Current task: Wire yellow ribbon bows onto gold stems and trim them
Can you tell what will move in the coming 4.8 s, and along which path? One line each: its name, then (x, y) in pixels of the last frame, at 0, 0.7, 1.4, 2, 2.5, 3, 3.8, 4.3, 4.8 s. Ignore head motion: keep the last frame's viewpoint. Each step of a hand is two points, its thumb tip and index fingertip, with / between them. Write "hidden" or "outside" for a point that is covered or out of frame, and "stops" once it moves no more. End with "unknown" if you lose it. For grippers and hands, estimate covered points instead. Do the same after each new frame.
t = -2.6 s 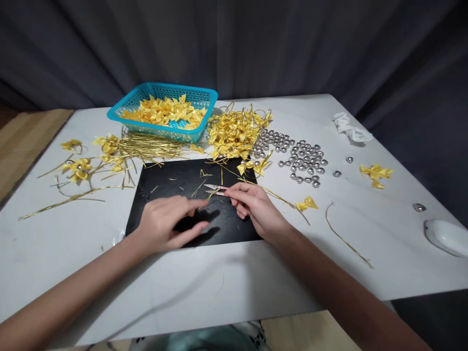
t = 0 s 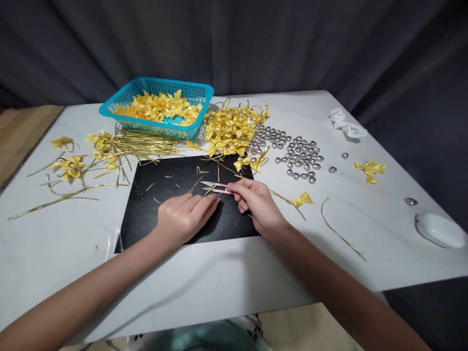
pink thread snips: (221, 187) (221, 187) (222, 188) (223, 189) (231, 190) (234, 191) (223, 189) stops
thin gold wire tie: (215, 192) (220, 194) (223, 195) (226, 193) (233, 190) (234, 190) (223, 189) (222, 190) (219, 194)
left hand: (215, 202)/(212, 201) (215, 205)/(211, 196) (217, 196)/(220, 196) (217, 198)/(220, 196) (232, 191)/(231, 195) (234, 197)/(235, 197) (216, 192)/(203, 208) (208, 198)/(209, 197) (205, 207)/(203, 212)
right hand: (227, 183)/(232, 191) (230, 182)/(234, 189) (229, 182)/(236, 191) (233, 178)/(241, 187) (235, 178)/(239, 184) stops

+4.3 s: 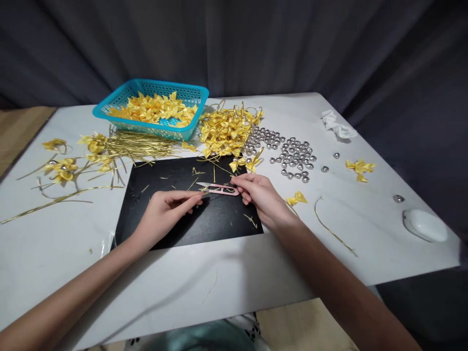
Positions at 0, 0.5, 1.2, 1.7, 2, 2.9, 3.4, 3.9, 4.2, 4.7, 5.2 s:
thin gold wire tie: (217, 190) (214, 195) (221, 199) (208, 202) (205, 208) (213, 201) (212, 199) (207, 205) (209, 202) stops
left hand: (204, 198)/(205, 198) (201, 207)/(199, 213) (210, 220)/(219, 216) (208, 207)/(209, 198) (212, 210)/(215, 196) (211, 204)/(214, 208) (206, 206)/(207, 214) (205, 205)/(206, 213) (209, 206)/(208, 213) (206, 201)/(209, 194) (214, 197)/(212, 206)
right hand: (229, 178)/(233, 184) (231, 178)/(232, 183) (225, 186)/(226, 191) (210, 194)/(213, 202) (200, 209)/(206, 212) (214, 195)/(217, 199) (218, 191)/(221, 197) (210, 205)/(210, 211) (214, 199)/(212, 205) (211, 205)/(210, 210) (213, 201)/(209, 203)

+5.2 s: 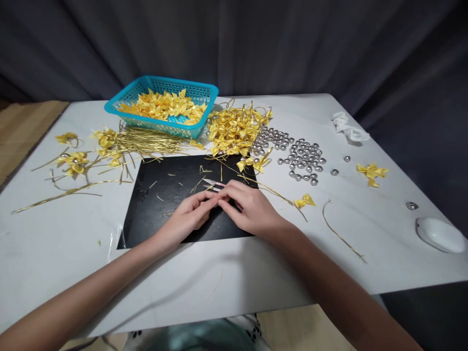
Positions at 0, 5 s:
thin gold wire tie: (218, 200) (95, 188)
left hand: (223, 196)/(219, 204) (69, 189)/(117, 187)

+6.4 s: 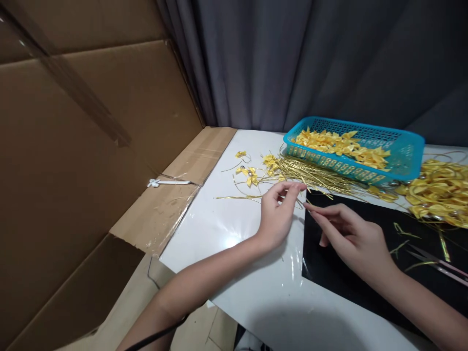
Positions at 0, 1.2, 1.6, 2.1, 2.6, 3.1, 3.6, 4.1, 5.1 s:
thin gold wire tie: (301, 203) (162, 208) (163, 208) (164, 208) (162, 222) (158, 216) (161, 211) (161, 205) (161, 205)
left hand: (300, 183)/(309, 189) (153, 210)/(161, 211) (153, 211)/(161, 211) (154, 212)/(161, 214) (149, 215)/(157, 218) (146, 218)/(154, 217) (153, 213)/(160, 213) (160, 208)/(158, 201) (161, 204)/(164, 203)
right hand: (313, 216)/(310, 214) (160, 205)/(163, 201) (160, 205)/(164, 204) (164, 203)/(167, 200) (167, 205)/(166, 203) (162, 212)/(160, 216) (163, 203)/(158, 206) stops

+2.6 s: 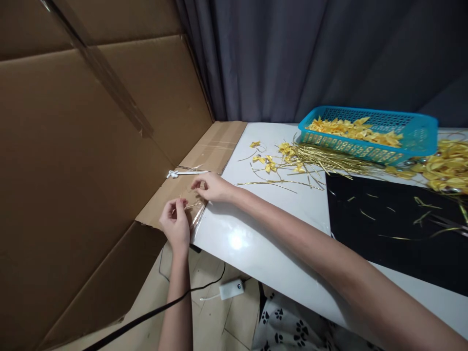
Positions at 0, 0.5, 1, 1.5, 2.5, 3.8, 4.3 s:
thin gold wire tie: (191, 206) (187, 201) (187, 197) (187, 192) (186, 191) hidden (395, 212)
left hand: (180, 199)/(185, 203) (179, 201)/(184, 202) (182, 197)/(187, 199) (188, 194)/(184, 188) (188, 190)/(189, 190) (191, 170)/(192, 163) (404, 213)/(388, 213)
right hand: (192, 192)/(190, 190) (188, 198)/(187, 202) (188, 190)/(184, 193) (190, 192)/(185, 196) (189, 192)/(183, 195) (222, 164)/(224, 168) (391, 214)/(400, 223)

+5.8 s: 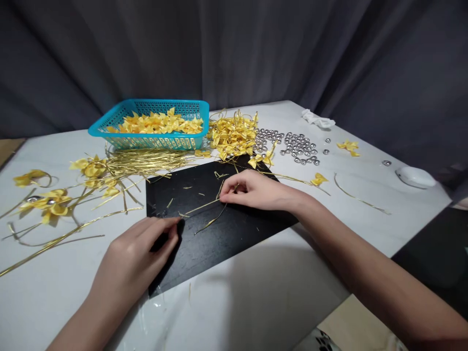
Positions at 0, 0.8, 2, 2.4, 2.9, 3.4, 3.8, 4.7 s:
thin gold wire tie: (200, 208) (196, 203) (192, 223) (188, 222) (185, 221) (186, 221) (186, 221) (189, 223)
left hand: (178, 234)/(185, 226) (161, 226)/(167, 226) (192, 223)/(198, 231) (185, 221)/(193, 225) (192, 225)/(192, 223) (196, 226)/(196, 228) (191, 224)/(193, 226) (192, 226)/(188, 227)
right hand: (221, 200)/(222, 206) (220, 191)/(222, 194) (199, 218)/(197, 225) (199, 221)/(195, 228) (199, 225)/(194, 226) (192, 220)/(188, 219) (184, 229)/(188, 220) (180, 236)/(195, 228)

